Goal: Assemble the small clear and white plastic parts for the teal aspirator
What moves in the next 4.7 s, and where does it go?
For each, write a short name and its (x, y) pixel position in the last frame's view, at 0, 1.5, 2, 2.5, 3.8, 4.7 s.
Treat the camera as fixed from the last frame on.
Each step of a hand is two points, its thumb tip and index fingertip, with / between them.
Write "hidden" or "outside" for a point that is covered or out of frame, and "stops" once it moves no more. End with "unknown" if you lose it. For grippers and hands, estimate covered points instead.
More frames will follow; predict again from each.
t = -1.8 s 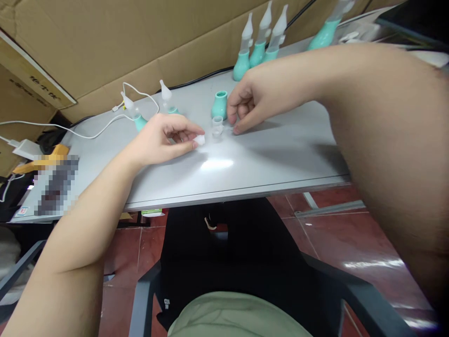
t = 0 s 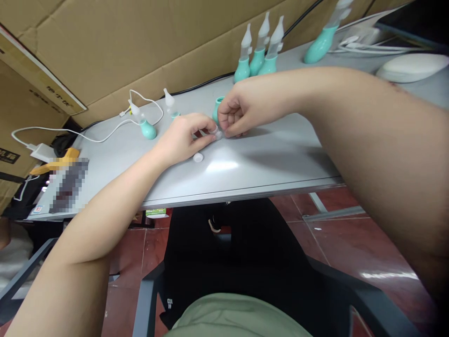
clear plastic chamber: (217, 134) (207, 127) (206, 129) (207, 130) (203, 128) (203, 129)
tiny clear valve piece: (222, 133) (208, 122) (208, 124) (207, 126) (204, 123) (204, 123)
left hand: (210, 137)/(214, 136) (206, 130)/(203, 128) (206, 135)/(202, 130) (204, 135)/(199, 132) (203, 131)/(195, 128) (204, 132)/(193, 129)
right hand: (232, 133)/(229, 132) (208, 124)/(209, 121) (206, 126)/(209, 122) (206, 129)/(205, 124) (195, 134)/(208, 121) (205, 125)/(209, 125)

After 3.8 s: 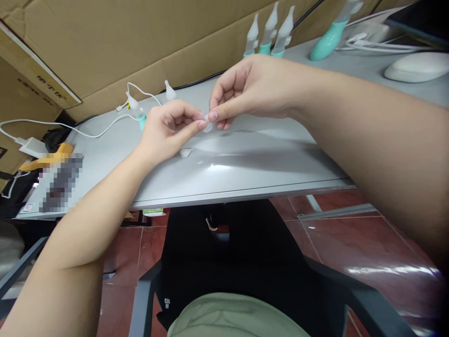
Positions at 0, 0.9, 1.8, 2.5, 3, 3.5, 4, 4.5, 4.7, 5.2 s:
left hand: (206, 127)/(196, 124) (207, 128)/(194, 125) (208, 144)/(201, 129) (210, 143)/(202, 131) (207, 143)/(201, 131) (202, 141)/(200, 125) (205, 146)/(201, 128) (206, 150)/(200, 131) (208, 148)/(201, 132) (207, 144)/(200, 131)
right hand: (197, 130)/(211, 117) (207, 121)/(212, 121) (197, 130)/(204, 121) (198, 129)/(205, 120) (196, 131)/(203, 120) (193, 129)/(206, 116) (193, 133)/(206, 119) stops

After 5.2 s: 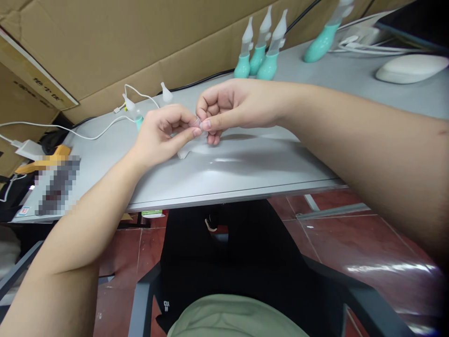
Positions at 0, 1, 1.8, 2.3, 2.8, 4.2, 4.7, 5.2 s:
clear plastic chamber: (201, 130) (200, 123) (194, 120) (198, 121) (204, 131) (207, 136) stops
left hand: (203, 146)/(197, 132) (201, 120)/(186, 123) (198, 121)/(180, 102) (180, 101)/(174, 96) (174, 101)/(165, 105) (191, 151)/(183, 145) (192, 149)/(183, 145) (192, 117)/(177, 138)
right hand: (191, 137)/(203, 123) (180, 107)/(199, 114) (189, 133)/(188, 109) (191, 124)/(204, 112) (206, 137)/(198, 131) (203, 109)/(209, 114) (210, 106)/(203, 106) (210, 134)/(199, 130)

